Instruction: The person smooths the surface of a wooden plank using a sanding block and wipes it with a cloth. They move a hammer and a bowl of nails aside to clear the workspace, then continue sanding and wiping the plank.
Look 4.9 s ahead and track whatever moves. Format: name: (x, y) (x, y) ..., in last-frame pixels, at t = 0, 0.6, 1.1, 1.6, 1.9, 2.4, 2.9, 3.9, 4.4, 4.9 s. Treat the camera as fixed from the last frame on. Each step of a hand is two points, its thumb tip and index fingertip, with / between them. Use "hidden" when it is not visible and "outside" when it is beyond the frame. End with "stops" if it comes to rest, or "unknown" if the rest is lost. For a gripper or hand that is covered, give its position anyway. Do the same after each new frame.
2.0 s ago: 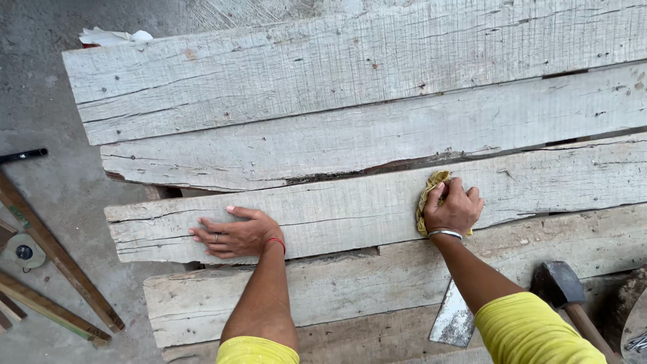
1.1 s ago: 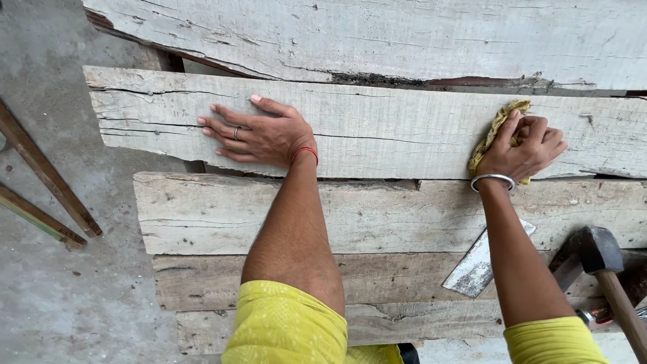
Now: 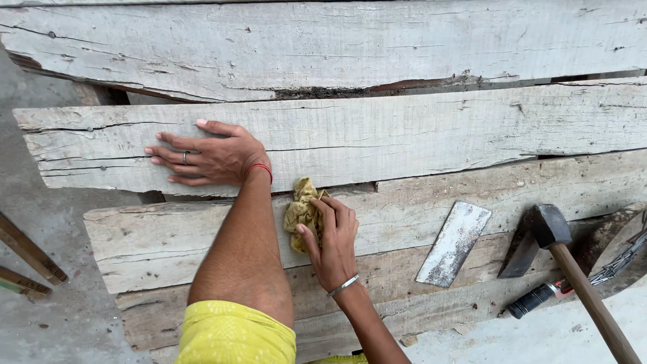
white and grey rectangular sanding block: (454, 244) (456, 235) (455, 237) (468, 211) (429, 167) (400, 79) (386, 99) (292, 89) (285, 80) (273, 67)
left hand: (196, 124)/(156, 134) (187, 117)/(144, 129) (185, 115)/(136, 128) (183, 115)/(137, 129) (184, 119)/(137, 132) (182, 116)/(134, 129) (181, 117)/(135, 130) (179, 116)/(133, 129) (180, 118)/(133, 130) (181, 120)/(135, 134)
right hand: (302, 227)/(317, 204) (441, 248)/(482, 251) (432, 255)/(443, 250) (441, 197)/(460, 190) (422, 170)/(464, 146) (395, 88)/(445, 66) (380, 109)/(426, 83) (304, 108)/(326, 60) (298, 97)/(313, 47) (289, 87)/(308, 32)

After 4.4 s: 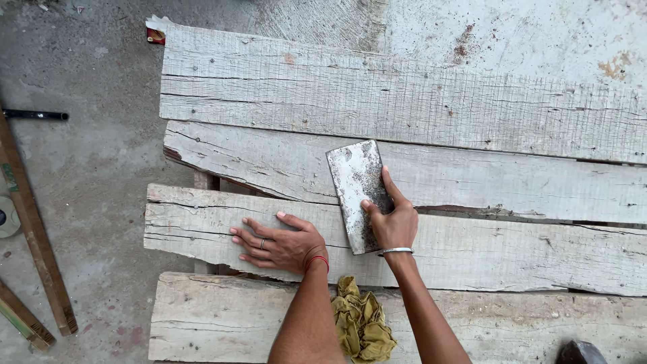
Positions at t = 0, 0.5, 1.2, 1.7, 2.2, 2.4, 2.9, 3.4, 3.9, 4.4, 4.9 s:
white and grey rectangular sanding block: (361, 196) (355, 187) (414, 203) (395, 207) (362, 196) (385, 192) (360, 194) (381, 203) (475, 231) (467, 236) (471, 235)
left hand: (279, 214)/(242, 219) (279, 216)/(243, 222) (277, 218)/(241, 224) (273, 218)/(238, 223) (273, 219)/(236, 223) (273, 218)/(237, 224) (272, 218)/(234, 226) (272, 220)/(233, 227) (275, 219)/(237, 226) (277, 228)/(244, 234) (276, 227)/(246, 232)
right hand: (367, 208)/(385, 175) (361, 200)/(384, 166) (412, 211)/(441, 184) (399, 217)/(418, 179) (366, 205)/(367, 164) (384, 197)/(387, 159) (354, 194)/(356, 158) (380, 203)/(390, 171) (481, 226)/(500, 245) (487, 221)/(486, 245) (490, 220)/(493, 244)

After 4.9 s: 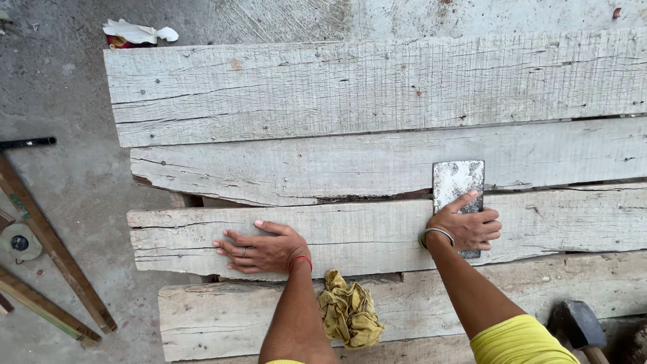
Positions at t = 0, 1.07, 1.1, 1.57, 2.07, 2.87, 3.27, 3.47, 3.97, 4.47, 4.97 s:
white and grey rectangular sanding block: (458, 207) (460, 211) (461, 211) (465, 207) (461, 202) (453, 210) (458, 216) (458, 216) (473, 282) (482, 288) (489, 284)
right hand: (477, 191)/(481, 215) (479, 197)/(483, 218) (480, 197)/(483, 219) (480, 193)/(486, 212) (479, 189)/(484, 209) (471, 197)/(477, 217) (478, 200)/(481, 222) (476, 200)/(480, 222) (495, 279)/(479, 280) (492, 278)/(523, 276) (505, 273)/(527, 272)

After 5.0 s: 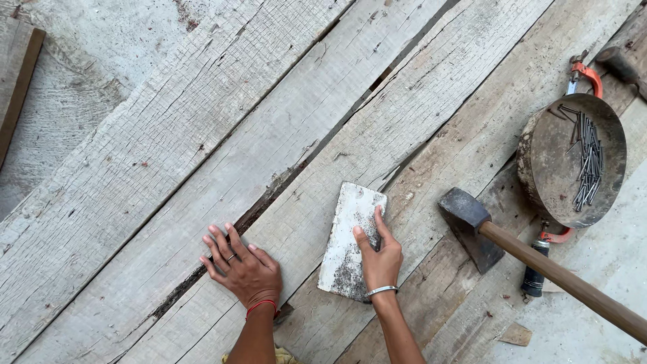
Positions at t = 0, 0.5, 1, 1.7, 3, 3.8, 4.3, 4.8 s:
white and grey rectangular sanding block: (353, 241) (361, 213) (356, 225) (344, 215) (356, 207) (354, 240) (362, 252) (369, 278)
right hand: (355, 223)/(380, 202) (359, 206)/(379, 182) (353, 210)/(374, 186) (343, 205)/(371, 184) (356, 198)/(386, 171) (345, 236)/(364, 196) (350, 237)/(370, 199) (361, 268)/(376, 237)

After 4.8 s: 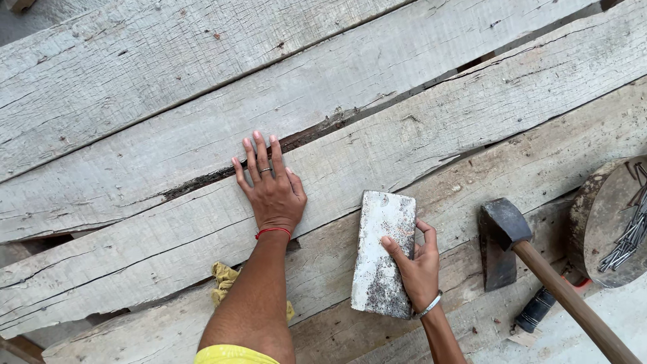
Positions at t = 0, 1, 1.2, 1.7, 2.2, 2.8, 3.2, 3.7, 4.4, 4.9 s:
white and grey rectangular sanding block: (385, 254) (376, 224) (376, 218) stops
long wooden-handled hammer: (521, 246) (521, 246) (521, 246) (521, 246) (521, 246) (582, 305) (549, 279) (508, 325) outside outside
left hand: (288, 172)/(271, 136) (286, 174)/(270, 139) (285, 173)/(270, 138) (280, 175)/(269, 143) (323, 179)/(306, 165) (520, 319)/(525, 315) (517, 269)/(546, 279) (502, 300)/(518, 324) outside outside
right hand: (387, 239)/(410, 217) (379, 235)/(409, 210) (380, 243)/(399, 224) (393, 272)/(401, 242) outside/(541, 343) outside outside outside outside outside

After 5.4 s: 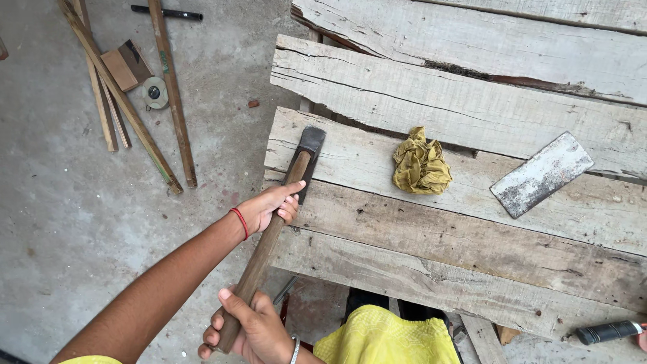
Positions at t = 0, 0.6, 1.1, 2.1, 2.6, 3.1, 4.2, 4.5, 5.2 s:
crumpled yellow cloth: (422, 164) (422, 164) (422, 164) (417, 172) (421, 166) (419, 164) (363, 240) (349, 226) (340, 199)
long wooden-handled hammer: (302, 162) (261, 152) (319, 154) (296, 175) stops
round metal bowl of nails: outside outside outside outside outside outside (357, 82) (344, 70) (338, 77)
left hand: (302, 182)/(292, 197) (269, 173)/(259, 190) (362, 196)/(353, 170) (477, 236)/(460, 179) (460, 212)/(462, 174) (439, 196)/(456, 174) (372, 258)/(357, 244) (355, 241)/(338, 226) (347, 212)/(333, 197)
right hand: (223, 290)/(221, 299) (421, 273)/(416, 270) (638, 359)/(620, 350) outside outside outside (400, 131)/(405, 125) (384, 119)/(390, 115) (407, 146)/(411, 139)

